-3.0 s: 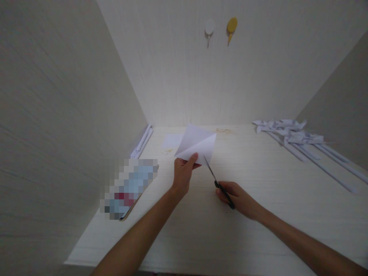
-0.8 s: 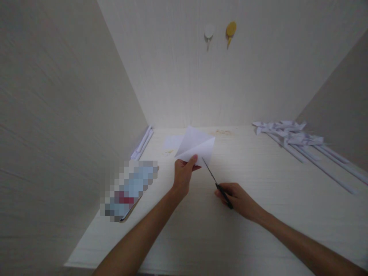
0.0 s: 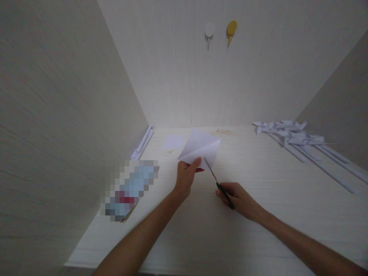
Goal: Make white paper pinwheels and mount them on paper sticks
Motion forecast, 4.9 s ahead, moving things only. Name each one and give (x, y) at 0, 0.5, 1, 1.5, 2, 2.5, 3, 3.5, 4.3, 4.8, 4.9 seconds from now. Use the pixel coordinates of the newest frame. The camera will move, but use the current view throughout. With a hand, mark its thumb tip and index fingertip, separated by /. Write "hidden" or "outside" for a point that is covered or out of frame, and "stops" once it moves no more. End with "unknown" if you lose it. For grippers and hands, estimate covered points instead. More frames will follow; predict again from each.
creased white paper square: (200, 148) (201, 149) (202, 151) (203, 151) (203, 151) (202, 152) (203, 153) (202, 153) (204, 153) (186, 146) (183, 143)
left hand: (202, 158)/(203, 158) (203, 159)/(204, 158) (205, 160)/(206, 160) (206, 161)/(206, 161) (205, 161)/(206, 161) (204, 161)/(205, 161) (206, 162)/(206, 164) (205, 161)/(206, 162) (197, 156)/(194, 153) (187, 153)/(181, 159) (187, 150)/(182, 157)

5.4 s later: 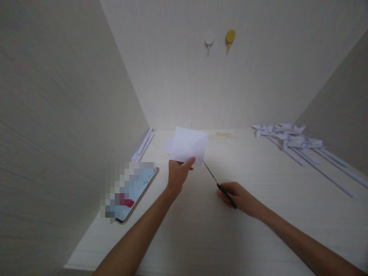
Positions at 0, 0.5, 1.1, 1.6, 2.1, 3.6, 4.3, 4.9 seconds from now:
creased white paper square: (189, 146) (189, 148) (191, 151) (191, 150) (191, 150) (196, 153) (196, 153) (200, 156)
left hand: (195, 158)/(192, 156) (197, 159)/(194, 154) (200, 161)/(196, 155) (200, 161)/(196, 156) (200, 161)/(196, 156) (203, 164)/(199, 157) (204, 165)/(199, 156) (207, 168)/(203, 159)

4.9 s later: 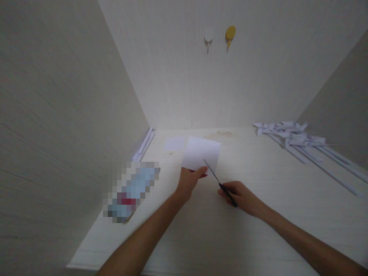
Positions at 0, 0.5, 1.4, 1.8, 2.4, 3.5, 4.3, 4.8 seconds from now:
creased white paper square: (201, 156) (203, 157) (188, 149) (193, 150) (196, 151) (193, 147) stops
black-handled scissors: (220, 184) (220, 184) (221, 184) (221, 185) (225, 177) (220, 185) stops
left hand: (208, 167)/(204, 158) (210, 169)/(207, 161) (188, 153)/(187, 154) (191, 153)/(188, 167) (197, 159)/(196, 163) (198, 157)/(197, 152) stops
right hand: (215, 192)/(229, 200) (215, 191)/(228, 199) (217, 191)/(230, 201) (216, 191)/(229, 201) (221, 180)/(229, 196) (216, 192)/(228, 201) stops

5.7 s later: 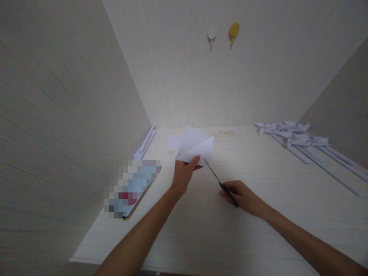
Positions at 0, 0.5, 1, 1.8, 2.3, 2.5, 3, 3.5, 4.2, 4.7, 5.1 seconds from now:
creased white paper square: (195, 146) (199, 148) (201, 151) (204, 153) (204, 154) (204, 154) (204, 155) (200, 160) (185, 145) (191, 147) (189, 147)
left hand: (200, 156)/(199, 151) (203, 158)/(201, 152) (205, 160)/(203, 152) (207, 163)/(206, 156) (208, 164)/(207, 156) (208, 164)/(206, 156) (202, 160)/(202, 156) (191, 162)/(194, 159) (188, 151)/(185, 151) (196, 154)/(192, 156) (194, 154)/(191, 154)

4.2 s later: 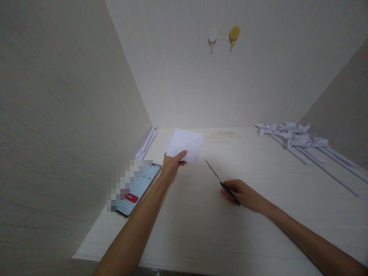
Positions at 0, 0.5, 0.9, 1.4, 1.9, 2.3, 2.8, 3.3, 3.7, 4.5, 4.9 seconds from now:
creased white paper square: (185, 145) (191, 147) (189, 147) (193, 149) (193, 149) (193, 149) (193, 149) (194, 148) (194, 148) (194, 148) (199, 152)
left hand: (188, 151)/(185, 151) (196, 154)/(192, 156) (194, 154)/(191, 154) (198, 156)/(195, 157) (198, 156)/(195, 157) (198, 156)/(195, 157) (198, 156)/(196, 158) (200, 156)/(197, 157) (199, 156)/(196, 156) (199, 157)/(196, 156) (203, 160)/(200, 160)

